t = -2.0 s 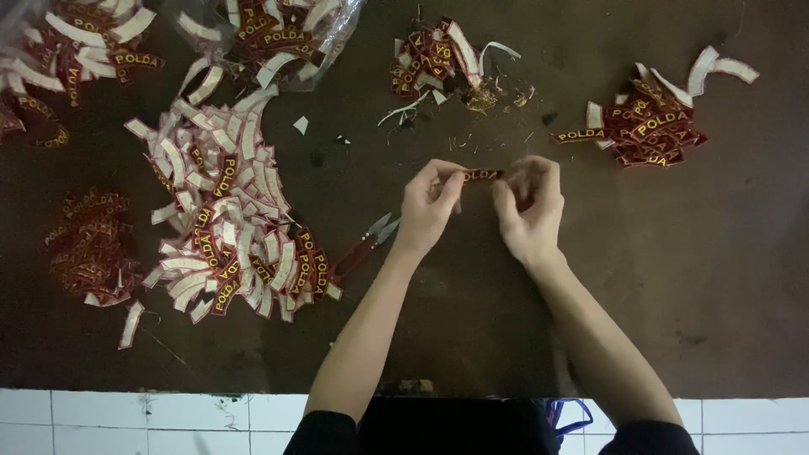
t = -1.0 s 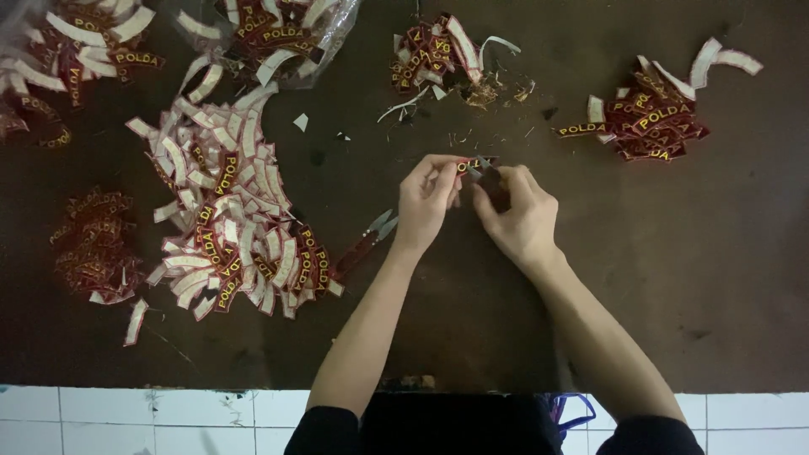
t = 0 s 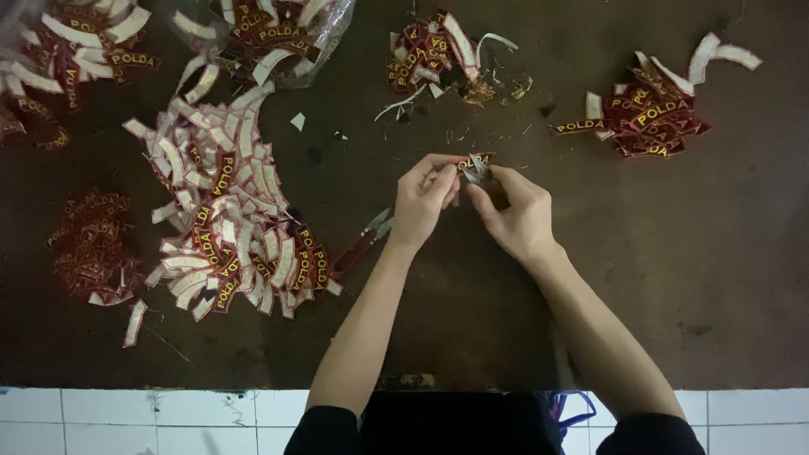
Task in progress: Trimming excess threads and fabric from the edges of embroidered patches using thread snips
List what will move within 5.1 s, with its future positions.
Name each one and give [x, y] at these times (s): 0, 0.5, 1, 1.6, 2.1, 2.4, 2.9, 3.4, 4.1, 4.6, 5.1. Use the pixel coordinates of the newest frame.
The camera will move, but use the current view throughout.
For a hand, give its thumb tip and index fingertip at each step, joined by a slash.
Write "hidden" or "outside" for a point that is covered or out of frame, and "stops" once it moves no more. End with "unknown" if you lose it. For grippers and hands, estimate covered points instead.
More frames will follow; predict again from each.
maroon POLDA embroidered patch: [473, 162] [476, 160] [476, 161] [473, 154] [476, 155] [479, 156] [479, 155] [478, 159] [508, 164] [460, 183] [537, 134]
dark-handled thread snips: [487, 179] [484, 181] [484, 181] [484, 179] [484, 180] [485, 180] [487, 178] [486, 179] [528, 156] [513, 173] [586, 150]
left hand: [453, 168]/[465, 161] [453, 167]/[467, 160] [455, 168]/[469, 164] [450, 165]/[462, 160] [453, 166]/[464, 161] [455, 168]/[465, 167] [457, 168]/[469, 166] [458, 174]/[469, 166] [456, 171]/[467, 159] [490, 186]/[479, 176] [482, 148]/[487, 149]
right hand: [469, 188]/[485, 172] [466, 187]/[482, 176] [470, 184]/[486, 177] [471, 186]/[488, 173] [471, 187]/[488, 176] [470, 187]/[488, 173] [476, 184]/[486, 170] [479, 181]/[490, 172] [494, 182]/[530, 151] [494, 177]/[488, 184] [567, 143]/[553, 151]

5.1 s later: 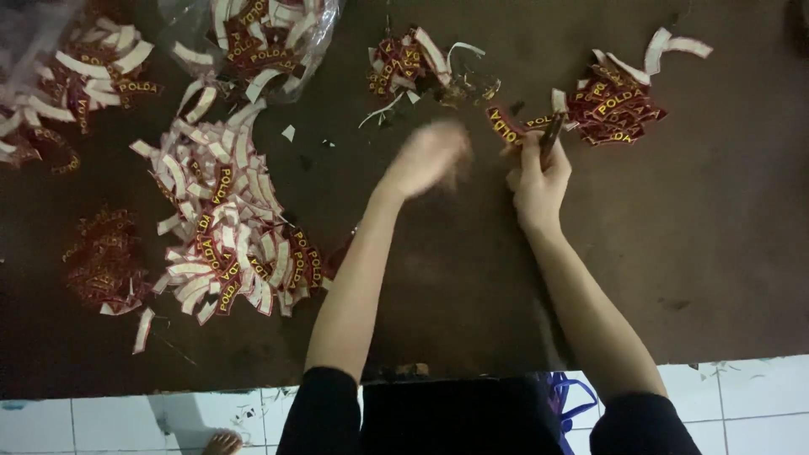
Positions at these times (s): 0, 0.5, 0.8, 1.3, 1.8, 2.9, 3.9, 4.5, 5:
maroon POLDA embroidered patch: [504, 128] [451, 157] [449, 162] [445, 178] [451, 171] [441, 177] [444, 176] [460, 164] [440, 154]
dark-handled thread snips: [550, 139] [497, 163] [491, 168] [480, 179] [486, 179] [490, 168] [470, 173] [502, 159] [478, 177]
left hand: [457, 145]/[463, 147] [467, 168]/[460, 161] [429, 148]/[438, 153] [431, 154]/[446, 153] [445, 166]/[448, 164] [438, 159]/[442, 157] [442, 160]/[445, 155] [458, 172]/[459, 169] [442, 161]/[446, 158]
right hand: [532, 134]/[520, 142] [483, 161]/[476, 164] [475, 166]/[470, 170] [461, 176]/[459, 178] [470, 170]/[474, 163] [475, 167]/[483, 159] [460, 175]/[469, 165] [474, 159]/[470, 162] [464, 176]/[469, 176]

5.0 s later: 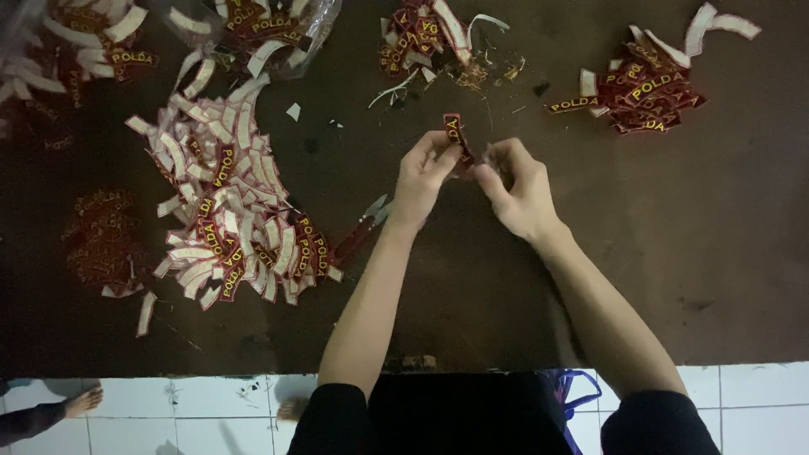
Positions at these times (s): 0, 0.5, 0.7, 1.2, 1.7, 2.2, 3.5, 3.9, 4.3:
maroon POLDA embroidered patch: [458, 139] [459, 144] [460, 143] [477, 138] [486, 146] [473, 137] [467, 158] [460, 146] [461, 147]
dark-handled thread snips: [498, 166] [485, 161] [486, 164] [507, 162] [525, 153] [518, 155] [508, 160] [489, 157] [506, 149]
left hand: [460, 147]/[464, 144] [465, 150]/[469, 147] [462, 151]/[467, 147] [478, 158]/[480, 153] [477, 163]/[483, 165] [460, 150]/[468, 141] [479, 160]/[486, 154] [461, 147]/[469, 147] [462, 148]/[471, 147]
right hand: [483, 164]/[487, 164] [475, 168]/[481, 177] [473, 167]/[482, 181] [480, 164]/[480, 165] [504, 149]/[504, 153] [497, 153]/[511, 143] [493, 161]/[499, 159] [476, 165]/[492, 155] [492, 151]/[495, 149]

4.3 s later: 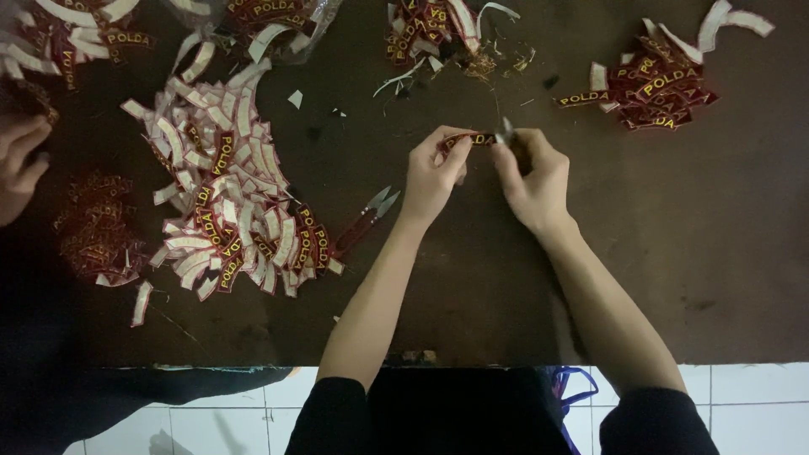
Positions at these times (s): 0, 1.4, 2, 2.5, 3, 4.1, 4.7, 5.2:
maroon POLDA embroidered patch: [468, 140] [475, 153] [468, 136] [472, 142] [473, 135] [475, 135] [479, 134] [479, 128]
dark-handled thread snips: [513, 143] [510, 156] [498, 153] [515, 160] [502, 154] [500, 153] [506, 149] [500, 147]
left hand: [468, 141]/[478, 141] [485, 154]/[492, 159] [468, 141]/[478, 145] [478, 146]/[483, 143] [472, 141]/[479, 137] [475, 141]/[483, 132] [475, 143]/[484, 136] [474, 138]/[482, 125]
right hand: [499, 145]/[501, 143] [501, 157]/[510, 154] [480, 159]/[496, 145] [499, 154]/[501, 143] [486, 158]/[494, 147] [485, 159]/[490, 140] [491, 149]/[500, 136] [477, 155]/[496, 129]

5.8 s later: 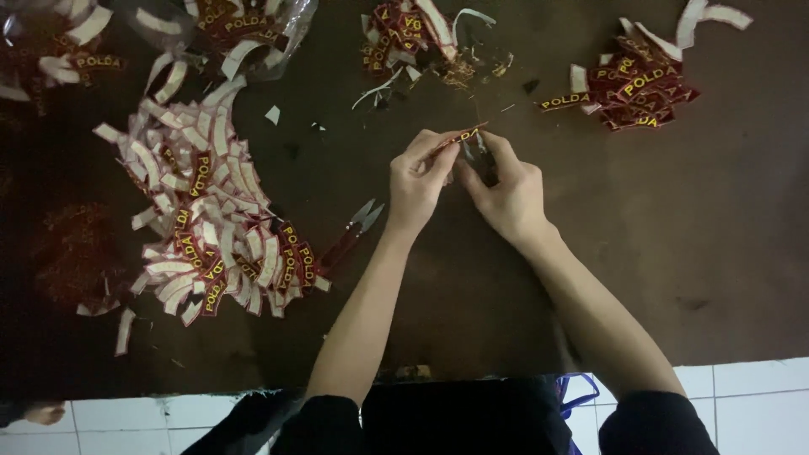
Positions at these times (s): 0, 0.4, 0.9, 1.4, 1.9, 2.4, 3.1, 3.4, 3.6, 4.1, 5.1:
maroon POLDA embroidered patch: [460, 138] [459, 139] [458, 140] [457, 147] [451, 128] [455, 129] [451, 132] [450, 135] [459, 142] [459, 157] [453, 133]
dark-handled thread snips: [479, 154] [479, 157] [480, 155] [491, 159] [474, 151] [474, 152] [500, 151] [499, 161] [494, 158] [485, 158] [527, 130]
left hand: [458, 149]/[463, 134] [457, 147]/[463, 137] [458, 146]/[463, 138] [457, 148]/[464, 145] [445, 137]/[454, 128] [451, 140]/[457, 125] [449, 144]/[454, 139] [457, 146]/[456, 139] [460, 147]/[464, 142] [466, 151]/[472, 148] [453, 141]/[458, 144]
right hand: [459, 166]/[475, 137] [459, 167]/[475, 137] [462, 165]/[476, 138] [483, 151]/[475, 132] [459, 162]/[471, 131] [458, 165]/[474, 130] [482, 149]/[492, 131] [488, 148]/[482, 137] [480, 150]/[477, 132] [477, 163]/[483, 146] [505, 123]/[501, 148]

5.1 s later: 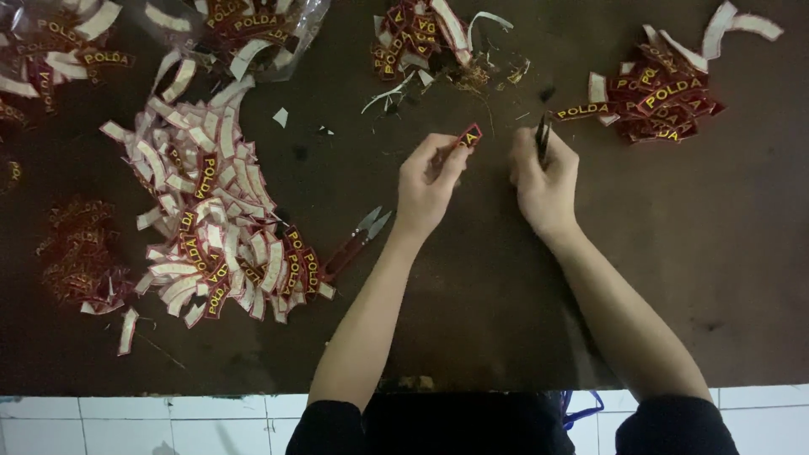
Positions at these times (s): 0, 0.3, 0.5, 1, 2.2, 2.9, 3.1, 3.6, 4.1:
maroon POLDA embroidered patch: [465, 142] [474, 153] [507, 132] [492, 139] [481, 127] [485, 133] [484, 132] [482, 127] [482, 126]
dark-handled thread snips: [542, 140] [529, 147] [566, 129] [549, 136] [487, 151] [486, 155] stops
left hand: [465, 149]/[470, 152] [481, 157]/[482, 159] [464, 149]/[471, 165] [468, 151]/[476, 158] [454, 144]/[464, 141] stops
right hand: [519, 132]/[514, 158] [504, 140]/[501, 140] [537, 121]/[528, 131] [523, 126]/[514, 133] [477, 167]/[494, 147] [474, 167]/[489, 148] [478, 168]/[487, 157] stops

